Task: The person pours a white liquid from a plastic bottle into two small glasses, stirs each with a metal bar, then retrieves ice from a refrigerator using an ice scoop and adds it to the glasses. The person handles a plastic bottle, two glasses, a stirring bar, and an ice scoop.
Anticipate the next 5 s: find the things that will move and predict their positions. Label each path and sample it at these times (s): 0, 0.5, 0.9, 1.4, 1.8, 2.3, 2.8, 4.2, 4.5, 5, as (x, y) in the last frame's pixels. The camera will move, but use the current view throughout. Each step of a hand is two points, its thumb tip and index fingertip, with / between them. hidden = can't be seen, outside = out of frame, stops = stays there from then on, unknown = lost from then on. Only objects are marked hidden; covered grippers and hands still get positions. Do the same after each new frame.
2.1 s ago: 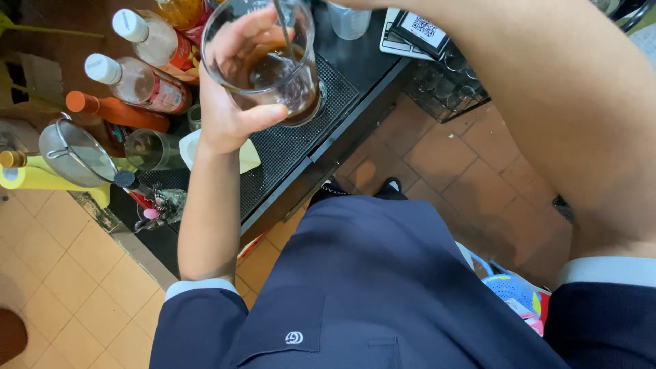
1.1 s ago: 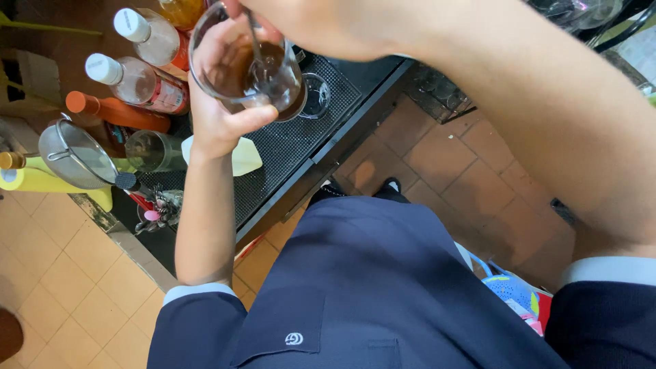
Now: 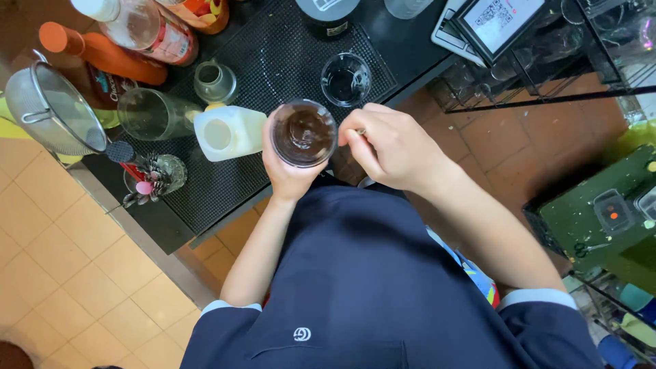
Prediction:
clear glass with brown drink: (303, 133) (298, 122) (293, 110) (287, 94) stops
long metal stirring spoon: (336, 133) (317, 123) (308, 116) (299, 96) (300, 83) (297, 84) (295, 74) (296, 77) (294, 82) (293, 84)
left hand: (331, 151)/(282, 108) (325, 135)/(278, 103) (318, 120)/(273, 93) (314, 101)/(265, 81) (310, 100)/(262, 81) (306, 110)/(266, 86) (305, 110)/(267, 90) stops
right hand: (345, 140)/(344, 141) (331, 131)/(327, 131) (318, 115)/(314, 112) (309, 96)/(304, 94) (309, 83)/(305, 87) (305, 79)/(302, 84) (302, 69)/(301, 76) (308, 72)/(306, 78) stops

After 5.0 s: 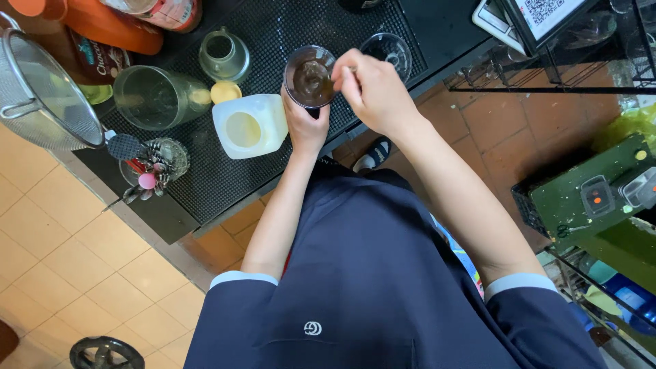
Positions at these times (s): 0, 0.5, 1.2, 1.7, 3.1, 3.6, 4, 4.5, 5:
right hand: (346, 66)/(343, 70) (344, 68)/(342, 71) (344, 70)/(343, 71) (344, 68)/(343, 69) (344, 73)/(342, 77) (338, 68)/(338, 70) (335, 70)/(337, 70) (332, 75)/(334, 73) (333, 75)/(334, 75)

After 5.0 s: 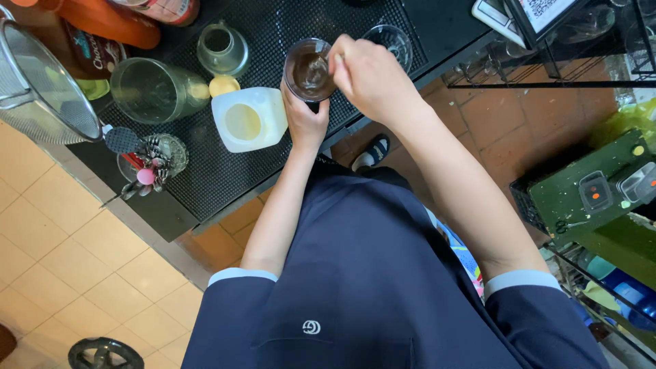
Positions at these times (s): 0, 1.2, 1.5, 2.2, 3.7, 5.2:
clear glass with dark drink: (386, 50) (386, 50) (386, 50) (386, 50) (378, 59) (421, 104)
long metal stirring spoon: (327, 65) (325, 65) (329, 66) (348, 60) (364, 58) (436, 109)
left hand: (327, 94)/(290, 66) (325, 92)/(288, 66) (326, 93)/(289, 66) (343, 127)/(289, 102) (392, 80)/(357, 49) (409, 120)/(380, 74)
right hand: (332, 66)/(334, 67) (335, 62)/(337, 65) (335, 64)/(337, 64) (369, 60)/(361, 64) (382, 57)/(378, 63) (453, 104)/(445, 103)

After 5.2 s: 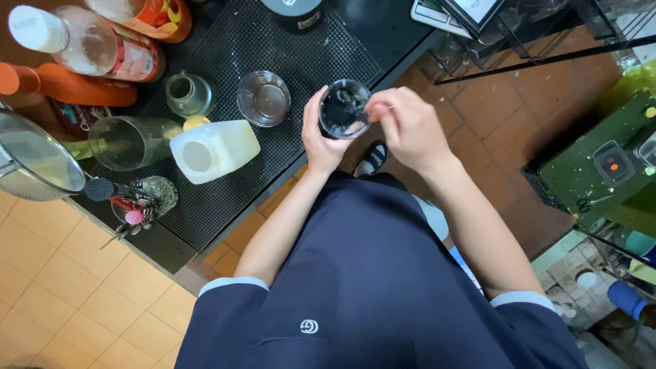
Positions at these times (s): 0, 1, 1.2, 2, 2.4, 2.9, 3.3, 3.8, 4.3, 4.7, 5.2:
clear glass with dark drink: (344, 110) (346, 130) (344, 126) (341, 120) (336, 116) (334, 114) (337, 114) (336, 117) (333, 119) (337, 117) (339, 120)
long metal stirring spoon: (367, 111) (359, 121) (359, 122) (361, 112) (353, 122) (353, 119) (354, 113) (351, 119) (350, 115) (359, 109) (364, 111)
left hand: (361, 124)/(323, 88) (363, 142)/(328, 108) (361, 139)/(326, 105) (354, 136)/(319, 103) (350, 137)/(314, 100) (349, 130)/(312, 97) (349, 129)/(312, 97) (351, 135)/(314, 99) stops
right hand: (380, 103)/(374, 104) (364, 120)/(364, 122) (363, 122)/(365, 126) (363, 112)/(364, 117) (364, 115)/(363, 122) (369, 109)/(366, 120) (368, 113)/(364, 116) (361, 115)/(361, 119) (361, 109)/(360, 115) (367, 109)/(366, 117) (375, 108)/(370, 116)

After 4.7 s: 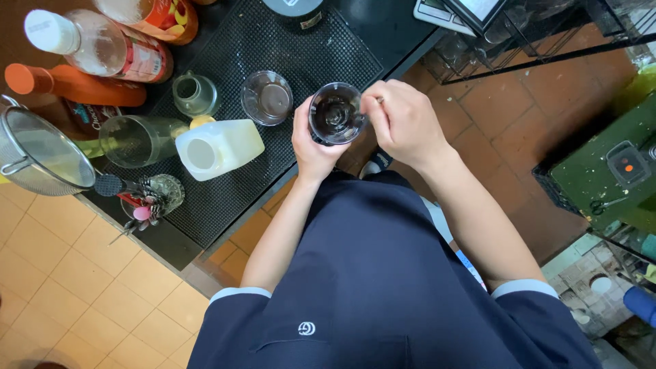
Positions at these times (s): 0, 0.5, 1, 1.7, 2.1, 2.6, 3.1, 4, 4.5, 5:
clear glass with dark drink: (336, 114) (338, 116) (339, 116) (335, 109) (344, 114) (343, 115) (347, 110) (341, 100) (347, 101) (345, 102)
long metal stirring spoon: (359, 106) (363, 107) (363, 108) (356, 101) (364, 97) (361, 107) (367, 97) (364, 110) (369, 115) (372, 110)
left hand: (352, 133)/(315, 98) (356, 133)/(318, 99) (358, 132)/(323, 97) (357, 128)/(320, 88) (362, 132)/(325, 93) (365, 130)/(326, 92) (354, 118)/(325, 84) (347, 110)/(321, 75) (352, 115)/(329, 75) (351, 114)/(326, 75)
right hand: (366, 106)/(366, 114) (374, 104)/(369, 113) (376, 96)/(372, 106) (369, 88)/(365, 95) (372, 89)/(370, 96) (371, 102)/(368, 107) (375, 90)/(370, 97) (390, 103)/(382, 116) (398, 110)/(390, 125) (400, 106)/(391, 119)

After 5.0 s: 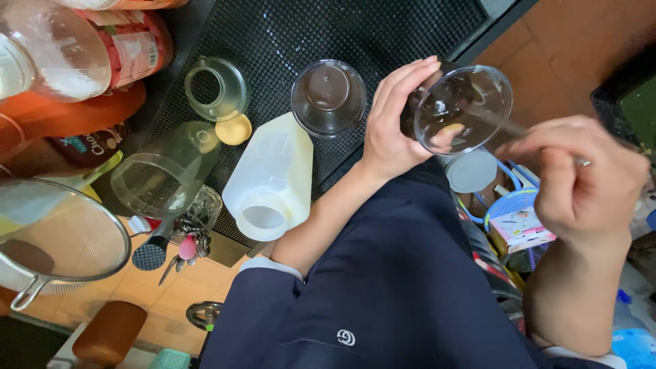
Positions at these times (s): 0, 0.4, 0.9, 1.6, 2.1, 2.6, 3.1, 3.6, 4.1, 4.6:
clear glass with dark drink: (457, 109) (480, 114) (535, 185) (580, 237) (581, 246) (477, 177) (451, 90) (441, 49) (458, 85) (425, 134)
long metal stirring spoon: (507, 127) (614, 148) outside outside outside (617, 228) (521, 90) (517, 93) hidden hidden
left hand: (460, 123)/(429, 65) (490, 129)/(456, 65) (546, 193)/(515, 130) (582, 231)/(555, 212) (586, 252)/(550, 229) (497, 182)/(441, 143) (482, 108)/(434, 59) (477, 80)/(414, 21) (481, 155)/(461, 16) (463, 192)/(399, 23)
right hand: (569, 133)/(542, 146) outside outside outside outside (636, 248)/(654, 237) (532, 77)/(535, 73) (532, 93)/(536, 81) unknown

